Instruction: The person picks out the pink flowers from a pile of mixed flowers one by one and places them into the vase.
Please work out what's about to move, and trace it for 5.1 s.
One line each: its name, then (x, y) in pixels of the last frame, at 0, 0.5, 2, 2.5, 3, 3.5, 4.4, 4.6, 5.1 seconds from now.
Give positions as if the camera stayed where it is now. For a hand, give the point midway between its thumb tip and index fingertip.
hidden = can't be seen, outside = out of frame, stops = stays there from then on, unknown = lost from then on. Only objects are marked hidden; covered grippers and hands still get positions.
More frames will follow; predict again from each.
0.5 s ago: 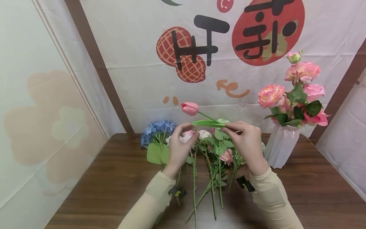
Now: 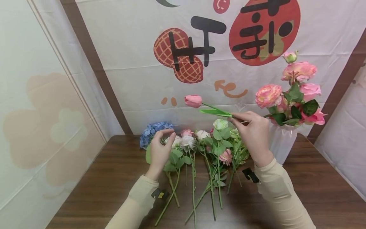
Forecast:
pink tulip: (214, 108) (222, 102) (234, 85) (241, 83) (261, 84) (274, 89) (283, 95) stops
left hand: (167, 132) (153, 134) (133, 144) (131, 144) (131, 145) (128, 148) (121, 150) (122, 150) (121, 154)
right hand: (223, 116) (233, 109) (245, 87) (252, 87) (266, 90) (275, 93) (281, 97) stops

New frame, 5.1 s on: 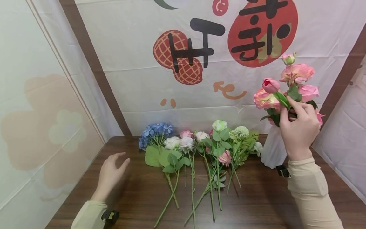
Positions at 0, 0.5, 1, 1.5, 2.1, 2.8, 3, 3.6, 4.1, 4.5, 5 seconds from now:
pink tulip: (282, 99) (281, 99) (287, 93) (291, 91) (288, 95) (287, 100) stops
right hand: (279, 101) (269, 92) (282, 91) (284, 94) (283, 98) (281, 104) (281, 104) (282, 104) (282, 105) (285, 103) (283, 101)

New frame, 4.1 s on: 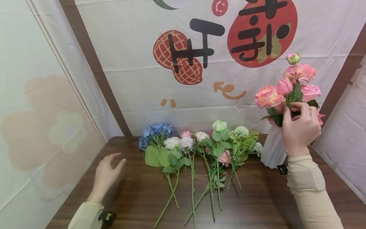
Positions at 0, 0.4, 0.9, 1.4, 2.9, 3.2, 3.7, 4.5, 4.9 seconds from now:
left hand: (116, 156) (117, 154) (120, 150) (128, 146) (161, 142) (169, 142) (184, 146) (202, 156) (207, 162)
right hand: (283, 105) (285, 103) (283, 101) (271, 105) (231, 123) (229, 124) (225, 126) (223, 128) (220, 130)

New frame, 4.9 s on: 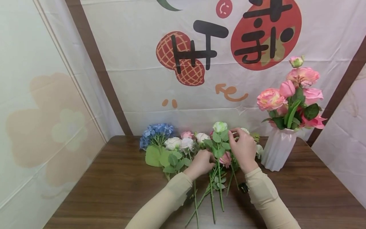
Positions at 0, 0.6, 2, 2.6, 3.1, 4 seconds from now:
pink peony stem with two blooms and a bud: (224, 162) (224, 163) (217, 159) (218, 157) (221, 157) (219, 154)
pale green rose with leafy stem: (218, 152) (218, 151) (206, 144) (203, 142) (206, 141) (201, 138)
left hand: (208, 163) (208, 167) (206, 159) (207, 154) (211, 154) (206, 149)
right hand: (221, 131) (222, 131) (229, 129) (231, 128) (232, 128) (236, 126)

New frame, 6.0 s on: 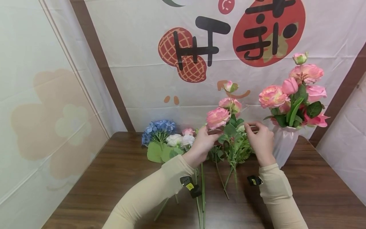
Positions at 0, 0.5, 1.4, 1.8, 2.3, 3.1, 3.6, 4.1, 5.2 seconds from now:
pink peony stem with two blooms and a bud: (230, 130) (219, 128) (206, 124) (201, 124) (201, 125) (204, 126) (206, 125) (209, 122) (227, 115)
left hand: (216, 128) (206, 128) (192, 123) (187, 122) (186, 122) (192, 125) (192, 125) (188, 127) (165, 137)
right hand: (238, 123) (229, 125) (213, 125) (206, 126) (204, 129) (205, 134) (207, 131) (210, 129) (231, 123)

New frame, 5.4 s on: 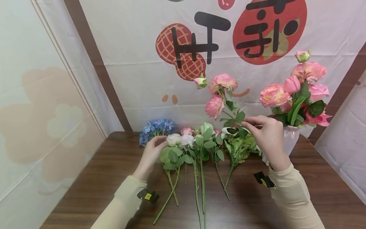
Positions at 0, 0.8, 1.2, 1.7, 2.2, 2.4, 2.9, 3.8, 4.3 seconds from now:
pink peony stem with two blooms and a bud: (230, 113) (244, 98) (254, 90) (261, 82) (261, 78) (262, 75) (268, 71) (271, 85) (273, 92)
left hand: (160, 139) (153, 145) (150, 146) (145, 147) (141, 147) (140, 147) (140, 147) (136, 147) unknown
right hand: (234, 121) (248, 107) (256, 101) (262, 94) (260, 89) (262, 87) (266, 84) (270, 95) (272, 99)

